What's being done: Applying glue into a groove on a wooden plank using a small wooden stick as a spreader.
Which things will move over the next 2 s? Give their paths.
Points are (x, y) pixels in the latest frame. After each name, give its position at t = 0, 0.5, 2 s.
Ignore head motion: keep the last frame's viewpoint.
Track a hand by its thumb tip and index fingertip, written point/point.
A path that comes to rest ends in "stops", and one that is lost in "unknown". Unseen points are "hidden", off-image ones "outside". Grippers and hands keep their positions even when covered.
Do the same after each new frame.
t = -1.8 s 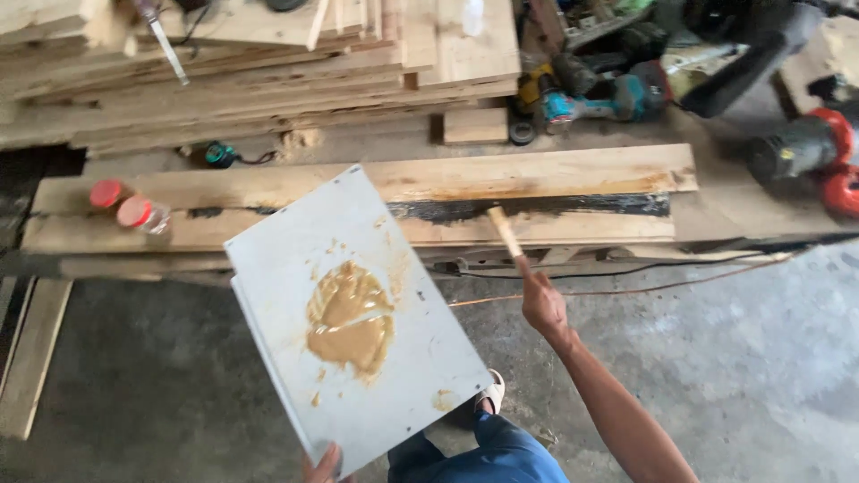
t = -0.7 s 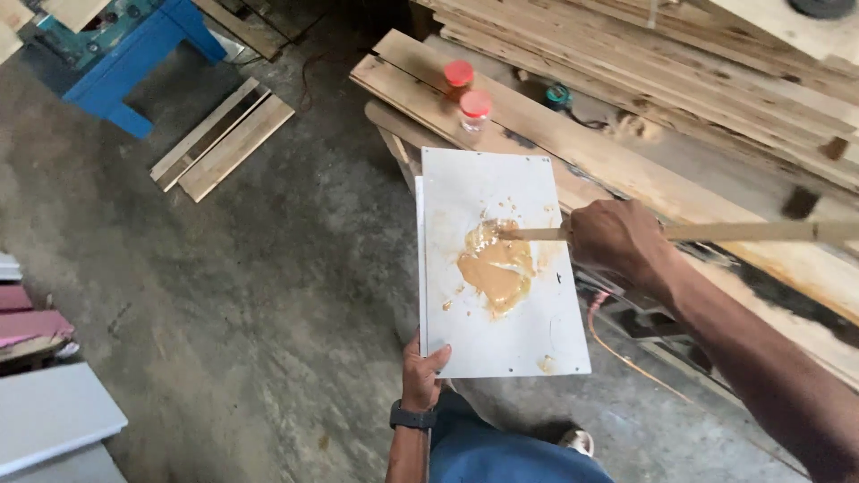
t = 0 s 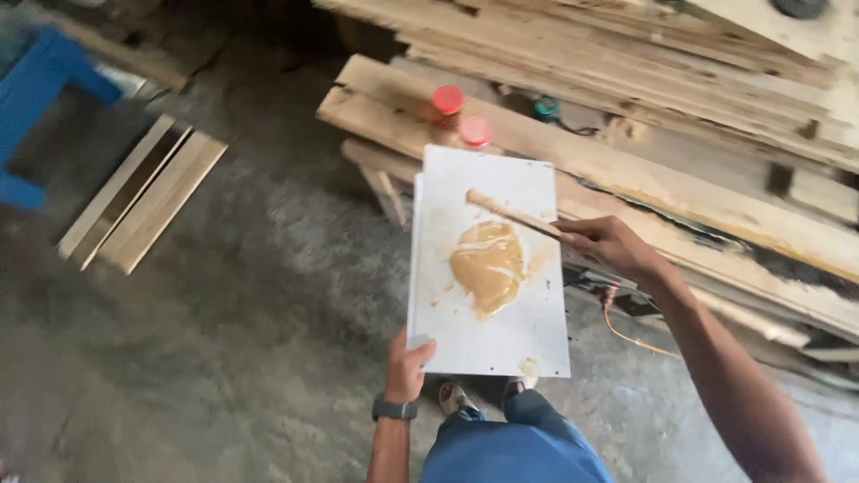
white panel with glue blob: (489, 263) (440, 225) (409, 240)
long thin wooden stick: (611, 252) (641, 272) (611, 264)
left hand: (434, 341)/(435, 318) (404, 325)/(393, 299) (388, 330)/(356, 308)
right hand: (564, 238)/(553, 229) (628, 247)/(630, 242) (601, 250)/(613, 228)

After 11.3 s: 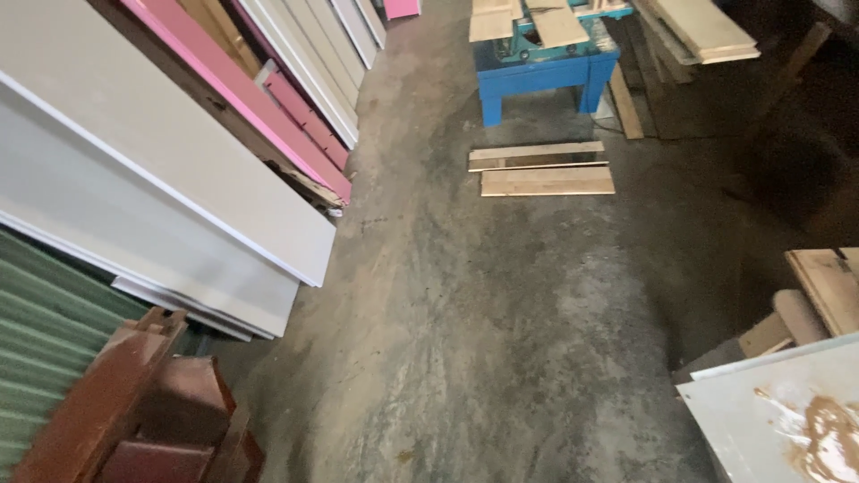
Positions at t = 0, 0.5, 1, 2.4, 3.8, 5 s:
white panel with glue blob: hidden hidden hidden (652, 331) (815, 344) (705, 311)

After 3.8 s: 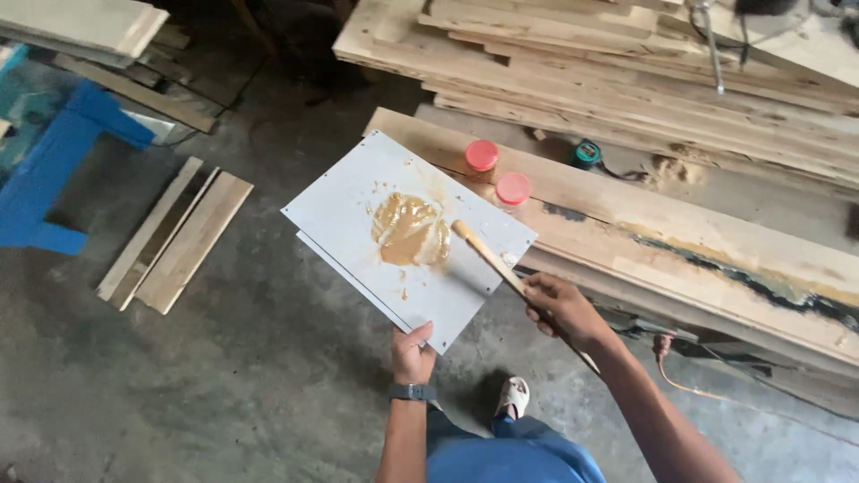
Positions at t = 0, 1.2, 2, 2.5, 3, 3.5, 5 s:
white panel with glue blob: (409, 237) (349, 291) (350, 295) (338, 294) (316, 292) (313, 297) (331, 285)
long thin wooden stick: (544, 314) (710, 310) (601, 308) (605, 328) (566, 321) (554, 315) (563, 312)
left hand: (433, 320)/(410, 292) (391, 383)/(356, 353) (385, 383)/(349, 355) (368, 385)/(336, 354) (338, 387)/(308, 353) (330, 390)/(310, 364) (346, 377)/(317, 346)
right hand: (524, 288)/(516, 288) (653, 264)/(648, 252) (580, 277)/(581, 254) (603, 288)/(611, 264) (563, 276)/(573, 253) (543, 288)/(560, 252) (554, 286)/(557, 247)

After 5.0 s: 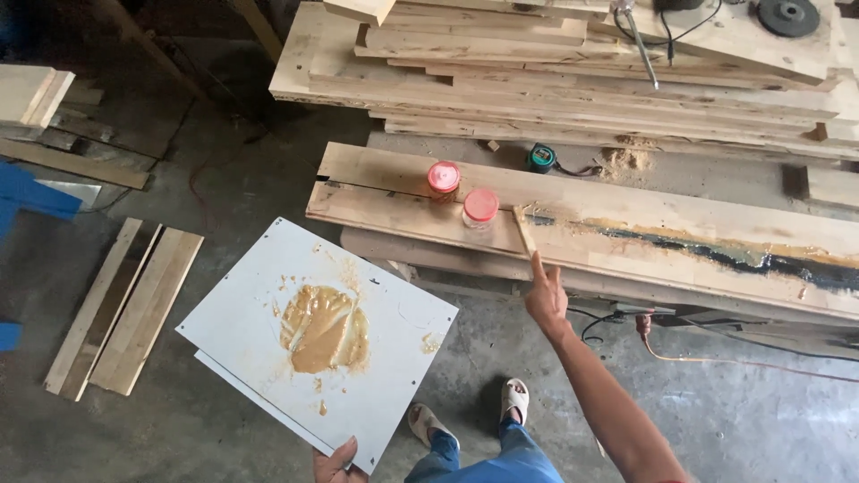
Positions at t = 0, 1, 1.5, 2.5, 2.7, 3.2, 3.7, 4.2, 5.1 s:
white panel with glue blob: (319, 339) (338, 319) (358, 312) (360, 324) (356, 325) (347, 338) (291, 330) (278, 311) (324, 263)
long thin wooden stick: (554, 315) (589, 320) (644, 344) (572, 321) (584, 325) (507, 248) (499, 222) (467, 216) (475, 255)
clear jar with red lid: (479, 211) (479, 211) (479, 211) (479, 211) (479, 211) (482, 209) (493, 184) (487, 176) (487, 176)
amber-filled jar with red lid: (443, 182) (443, 182) (443, 182) (443, 182) (443, 182) (443, 182) (443, 182) (444, 179) (441, 159)
left hand: (354, 436)/(316, 407) (377, 421)/(335, 392) (395, 410)/(358, 384) (402, 426)/(357, 398) (401, 427)/(360, 403) (395, 437)/(353, 418) (326, 422)/(294, 406) (300, 400)/(277, 389) (332, 362)/(323, 324)
right hand: (541, 291)/(537, 252) (568, 292)/(569, 254) (635, 307)/(643, 272) (553, 300)/(541, 258) (559, 305)/(547, 273) (474, 226)/(513, 203) (479, 188)/(517, 181) (443, 220)/(464, 213) (417, 239)/(411, 233)

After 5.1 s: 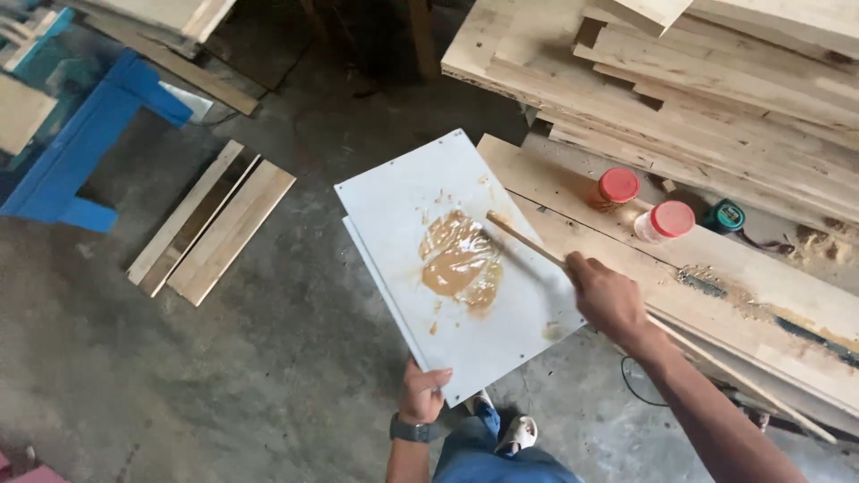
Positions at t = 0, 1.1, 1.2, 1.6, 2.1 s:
white panel with glue blob: (459, 264) (462, 286) (465, 282) (461, 261) (381, 296)
long thin wooden stick: (647, 317) (595, 387) (593, 386) (612, 344) (577, 265)
left hand: (449, 373)/(439, 325) (488, 387)/(459, 347) (478, 380)/(451, 342) (452, 357)/(435, 314) (365, 398)/(355, 358)
right hand: (579, 275)/(570, 265) (549, 347)/(533, 326) (554, 343)/(538, 323) (596, 313)/(589, 294) (546, 234)/(543, 216)

